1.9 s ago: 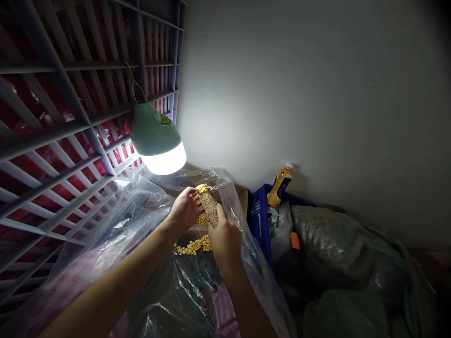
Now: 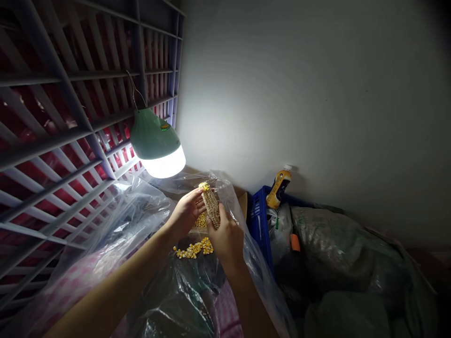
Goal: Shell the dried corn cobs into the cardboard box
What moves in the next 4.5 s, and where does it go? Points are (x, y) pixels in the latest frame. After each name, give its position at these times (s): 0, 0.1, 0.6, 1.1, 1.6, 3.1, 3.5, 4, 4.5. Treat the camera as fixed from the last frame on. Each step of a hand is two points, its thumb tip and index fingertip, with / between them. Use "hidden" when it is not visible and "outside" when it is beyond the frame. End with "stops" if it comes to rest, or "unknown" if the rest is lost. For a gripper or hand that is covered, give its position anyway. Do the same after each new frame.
nearly bare corn cob: (211, 205) (210, 206) (204, 209) (197, 215) (212, 206) (232, 215) (242, 209) (228, 207) (228, 209)
left hand: (205, 190)/(210, 188) (205, 190)/(210, 188) (197, 195)/(201, 191) (196, 203)/(193, 200) (209, 190)/(207, 186) (220, 230)/(228, 210) (227, 224)/(229, 204) (218, 204)/(219, 202) (217, 205)/(211, 208)
right hand: (211, 218)/(219, 202) (210, 219)/(217, 201) (208, 224)/(211, 204) (207, 230)/(206, 212) (213, 217)/(218, 201) (246, 207)/(240, 199) (262, 209)/(253, 197) (247, 211)/(239, 198) (242, 210)/(235, 201)

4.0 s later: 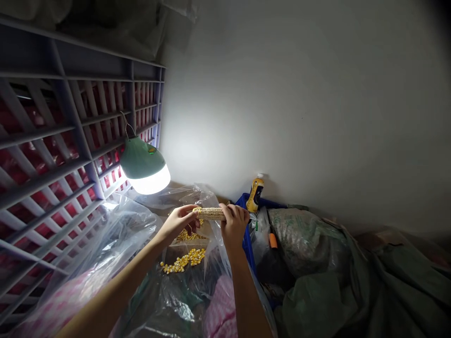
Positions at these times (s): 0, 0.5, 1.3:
nearly bare corn cob: (211, 214) (210, 216) (206, 225)
left hand: (201, 212)/(202, 211) (201, 214)/(196, 217) (194, 224)/(193, 230)
right hand: (227, 216)/(219, 206) (223, 216)/(217, 209) (219, 221)/(213, 222)

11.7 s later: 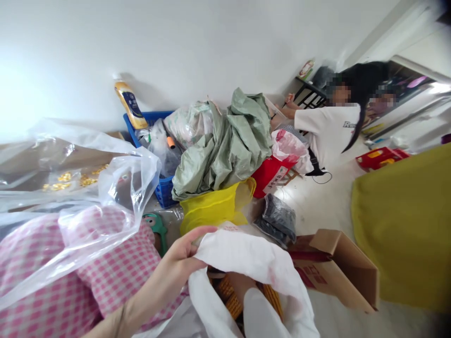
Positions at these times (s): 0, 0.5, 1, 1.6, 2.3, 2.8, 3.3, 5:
full yellow corn cob: hidden hidden hidden (234, 294) (324, 311) (118, 231) (22, 165) hidden
white sack of corn cobs: (248, 284) (238, 273) (235, 281) (235, 281) (235, 281) (235, 281) hidden hidden
left hand: (214, 265)/(220, 232) (197, 258)/(206, 227) (186, 239)/(191, 229) (233, 284)/(229, 291) (256, 321)/(264, 308) (66, 250)/(98, 224) outside/(31, 154) unknown

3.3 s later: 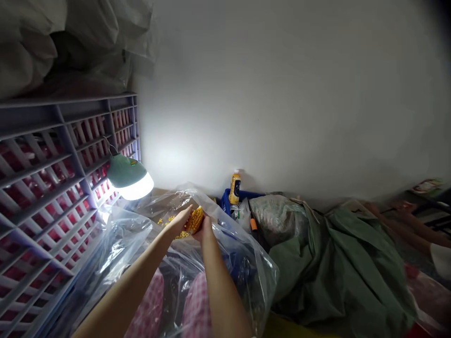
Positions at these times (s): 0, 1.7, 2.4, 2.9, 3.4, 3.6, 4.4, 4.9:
full yellow corn cob: (195, 221) hidden (181, 215) (182, 215) (180, 216) (177, 216) (181, 216) (182, 220)
right hand: (202, 209)/(190, 211) (192, 212)/(189, 221) (189, 218)/(185, 217) (189, 220)/(186, 219) (189, 224)/(186, 219) (191, 217)/(189, 212) (185, 222)/(182, 219) (185, 226)/(184, 223)

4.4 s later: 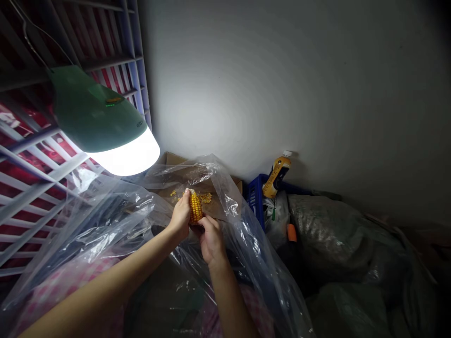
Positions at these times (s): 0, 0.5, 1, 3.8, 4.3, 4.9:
left hand: (190, 190)/(196, 196) (191, 196)/(197, 201) (190, 191)/(196, 199) (184, 192)/(196, 197) (190, 185)/(200, 197) (203, 187)/(201, 195)
right hand: (200, 221)/(196, 214) (198, 224)/(199, 220) (197, 221)/(196, 214) (198, 230)/(199, 225) (207, 221)/(202, 220) (205, 227)/(205, 220)

